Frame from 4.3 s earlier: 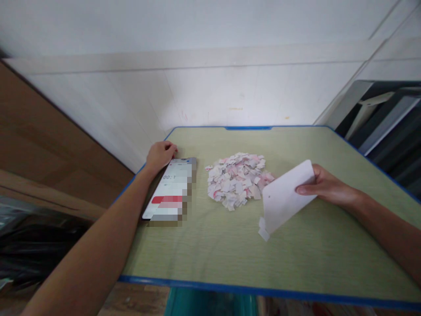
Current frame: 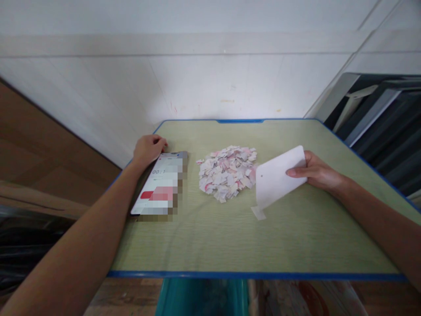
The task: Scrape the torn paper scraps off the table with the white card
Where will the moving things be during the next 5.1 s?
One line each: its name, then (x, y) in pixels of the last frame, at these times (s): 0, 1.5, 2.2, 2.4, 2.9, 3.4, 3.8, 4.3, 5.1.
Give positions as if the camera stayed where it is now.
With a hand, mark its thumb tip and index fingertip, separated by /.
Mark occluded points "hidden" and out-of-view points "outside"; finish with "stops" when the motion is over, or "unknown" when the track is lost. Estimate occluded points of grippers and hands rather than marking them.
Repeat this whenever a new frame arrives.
white plastic card: (280, 176) (281, 172) (281, 172) (280, 172) (280, 173) (281, 172) (282, 170) (283, 173) (283, 160)
rectangular white paper scrap: (259, 212) (265, 221) stops
left hand: (165, 142)/(167, 147) (171, 148)/(170, 150) (174, 163)/(175, 157) (170, 173)/(176, 157) (172, 142)/(171, 151) (168, 139)/(170, 152) (163, 135)/(168, 149) (160, 134)/(166, 146) (166, 128)/(167, 148)
right hand: (284, 173)/(280, 167) (283, 169)/(282, 165) (284, 171)/(281, 166) (283, 171)/(280, 166) (284, 171)/(280, 165) (284, 171)/(281, 165) (286, 168)/(282, 163) (287, 171)/(283, 165) (286, 160)/(284, 155)

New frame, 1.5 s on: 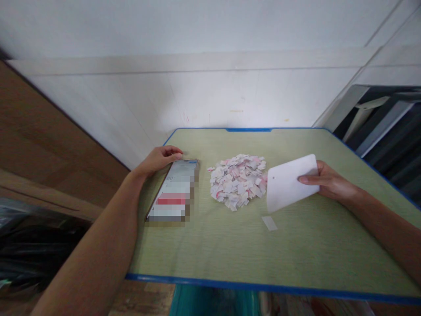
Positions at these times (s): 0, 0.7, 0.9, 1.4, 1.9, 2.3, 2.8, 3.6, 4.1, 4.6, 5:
white plastic card: (291, 182) (291, 182) (290, 182) (291, 182) (291, 182) (292, 180) (293, 183) (294, 169) (285, 183) (282, 187) (289, 175)
left hand: (184, 155)/(182, 157) (187, 170)/(187, 163) (183, 179)/(188, 164) (185, 150)/(183, 158) (181, 146)/(182, 159) (176, 143)/(181, 156) (174, 142)/(179, 153) (181, 137)/(180, 155) (182, 140)/(180, 155) (176, 143)/(180, 155) (176, 142)/(180, 154)
right hand: (294, 179)/(292, 175) (294, 181)/(291, 176) (293, 181)/(290, 175) (294, 181)/(290, 175) (294, 181)/(291, 174) (296, 178)/(292, 172) (298, 181)/(294, 175) (296, 170)/(294, 165) (289, 183)/(287, 177) (286, 187)/(283, 179) (292, 175)/(292, 169)

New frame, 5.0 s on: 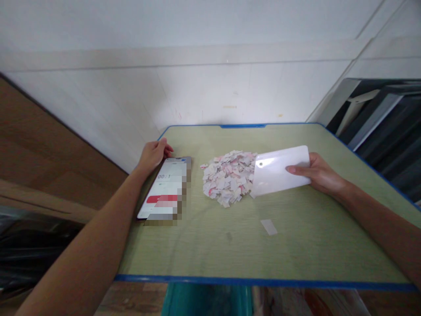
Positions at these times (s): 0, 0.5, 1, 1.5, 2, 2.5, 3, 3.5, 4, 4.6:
white plastic card: (282, 170) (287, 164) (286, 171) (283, 174) (285, 169) (283, 170) (285, 172) (287, 173) (288, 181) (286, 192)
rectangular white paper scrap: (269, 226) (269, 226) (269, 226) (269, 226) (269, 226) (269, 226) (269, 226) (269, 226) (272, 235) (276, 241)
small white paper scrap: hidden (261, 207) (261, 207) (261, 207) (258, 202) (258, 202) (258, 204) (262, 216) (265, 224) hidden
right hand: (284, 170)/(284, 164) (289, 164)/(287, 160) (288, 169)/(287, 163) (286, 171)/(285, 167) (288, 168)/(287, 163) (286, 170)/(285, 165) (287, 171)/(288, 167) (289, 170)/(289, 167) (293, 178)/(288, 172) (293, 189)/(286, 182)

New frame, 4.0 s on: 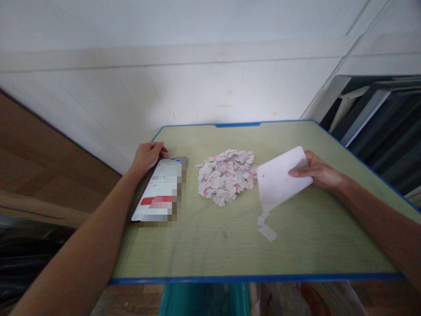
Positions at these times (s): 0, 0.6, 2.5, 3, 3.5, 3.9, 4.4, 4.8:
white plastic card: (283, 178) (281, 190) hidden hidden (295, 214) (287, 168) (257, 194) (251, 205)
right hand: (287, 175)/(283, 170) (288, 186)/(280, 180) unknown

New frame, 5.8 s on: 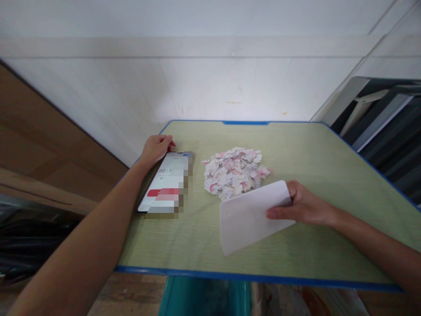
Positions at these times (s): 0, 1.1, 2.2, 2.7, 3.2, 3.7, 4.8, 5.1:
white plastic card: (255, 216) (248, 218) (249, 226) (299, 148) (305, 155) (305, 156) (301, 176) (295, 184)
translucent pink scrap: hidden hidden hidden hidden hidden (263, 194) (271, 203) (271, 218)
right hand: (266, 221)/(257, 211) (257, 228)/(251, 220) (262, 239)/(254, 225) (302, 149)/(302, 148) (310, 154)/(311, 151) (308, 158)/(308, 156) (305, 174)/(303, 170) (301, 186)/(297, 179)

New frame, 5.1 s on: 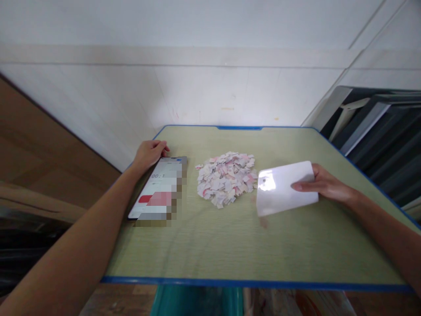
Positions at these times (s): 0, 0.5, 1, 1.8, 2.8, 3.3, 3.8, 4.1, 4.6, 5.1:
white plastic card: (286, 188) (282, 187) (287, 202) (283, 224) (327, 210) (255, 218) (214, 233) (206, 240) (200, 242) (261, 226)
translucent pink scrap: (264, 222) (267, 233) (263, 243) (238, 253) (238, 253) (238, 253) (223, 274) (218, 283) (211, 288) hidden
translucent pink scrap: (256, 205) (256, 216) (255, 240) (241, 241) (241, 241) (240, 243) (221, 267) (217, 276) hidden hidden
right hand: (292, 190)/(288, 183) (288, 188)/(285, 183) (292, 199)/(287, 195) (294, 215)/(291, 215) (329, 209)/(332, 214) (256, 225)/(259, 226) (221, 243)/(227, 249) (212, 250)/(227, 256) (209, 247)/(220, 253) (263, 234)/(268, 234)

